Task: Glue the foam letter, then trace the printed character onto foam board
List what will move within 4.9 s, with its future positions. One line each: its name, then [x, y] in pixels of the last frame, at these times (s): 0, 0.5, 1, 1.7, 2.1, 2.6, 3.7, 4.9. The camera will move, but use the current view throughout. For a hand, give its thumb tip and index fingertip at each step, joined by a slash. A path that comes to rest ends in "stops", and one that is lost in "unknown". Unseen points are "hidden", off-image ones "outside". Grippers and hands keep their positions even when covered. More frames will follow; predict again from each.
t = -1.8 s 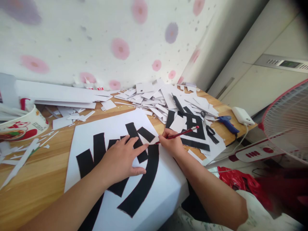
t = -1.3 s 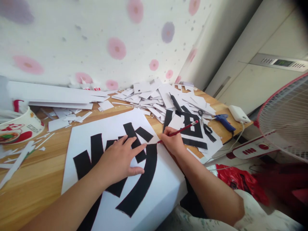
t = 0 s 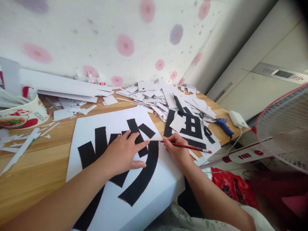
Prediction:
red and black pencil: [185, 146] [184, 148] [186, 149] [179, 173] [179, 184] [189, 175] [188, 174] [190, 161]
right hand: [164, 139]/[167, 144] [164, 140]/[168, 146] [165, 143]/[169, 148] [162, 151]/[166, 159] [162, 156]/[166, 165] [165, 155]/[167, 161] [164, 155]/[169, 164] [166, 150]/[170, 158]

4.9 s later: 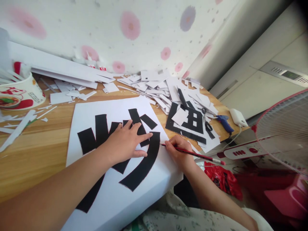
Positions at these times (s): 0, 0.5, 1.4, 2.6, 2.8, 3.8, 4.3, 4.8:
red and black pencil: [191, 153] [188, 151] [190, 166] [194, 179] [193, 181] [195, 194] [195, 202] [190, 209]
right hand: [167, 142]/[171, 149] [165, 139]/[169, 146] [165, 148]/[170, 156] [164, 156]/[170, 165] [164, 158]/[170, 167] [163, 165]/[169, 177] [161, 171]/[168, 182] [158, 177]/[165, 190]

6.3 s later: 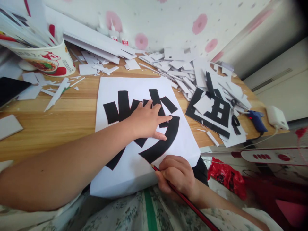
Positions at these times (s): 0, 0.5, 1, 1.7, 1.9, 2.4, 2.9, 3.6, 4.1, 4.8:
red and black pencil: [188, 201] [203, 175] [183, 155] [184, 158] [184, 158] [187, 155] [188, 150] [195, 158] [179, 185] [181, 185]
right hand: [159, 173]/[164, 185] [158, 160]/[165, 169] [145, 154]/[154, 160] [146, 153]/[156, 162] [148, 153]/[158, 162] [150, 154]/[163, 161] [153, 155]/[167, 159] [158, 149]/[163, 155] [147, 164]/[148, 169] [151, 162]/[153, 168]

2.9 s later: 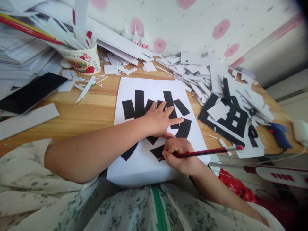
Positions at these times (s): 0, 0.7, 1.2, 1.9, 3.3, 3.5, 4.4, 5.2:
red and black pencil: [200, 153] [208, 161] [189, 184] [191, 184] [207, 181] [211, 181] [214, 173] [215, 160]
right hand: [164, 152]/[179, 158] [171, 148]/[175, 153] [159, 160]/[160, 164] [163, 158]/[164, 165] [174, 151]/[175, 158] [176, 150]/[177, 156] [180, 145]/[182, 152] [183, 140]/[185, 146]

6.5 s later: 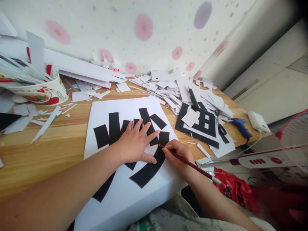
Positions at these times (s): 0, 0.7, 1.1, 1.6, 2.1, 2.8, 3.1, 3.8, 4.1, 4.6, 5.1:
red and black pencil: [191, 164] [188, 166] [184, 168] [186, 171] [192, 160] [185, 144] [182, 143] [183, 146] [184, 147] [184, 147] [183, 144]
right hand: [165, 149]/[166, 153] [161, 151]/[162, 155] [158, 153]/[159, 156] [161, 151]/[162, 155] [166, 145]/[166, 150] [166, 140]/[169, 144] [166, 139]/[168, 143] [166, 141]/[168, 145] stops

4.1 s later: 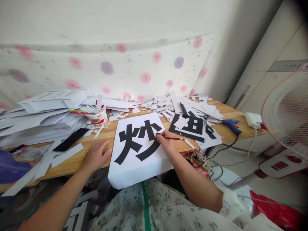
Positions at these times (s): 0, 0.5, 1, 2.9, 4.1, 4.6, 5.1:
red and black pencil: [169, 138] [169, 137] [169, 137] [172, 136] [171, 137] [161, 120] [161, 124]
left hand: [111, 148]/[109, 141] [109, 148]/[108, 141] [108, 147]/[105, 141] [146, 149]/[151, 148] [144, 139]/[147, 131] [145, 141]/[147, 131] [145, 140]/[145, 132]
right hand: [158, 135]/[160, 137] [157, 135]/[159, 138] [157, 135]/[159, 137] [159, 134]/[162, 136] [158, 134]/[161, 136] [149, 124]/[151, 123] [148, 127]/[150, 127]

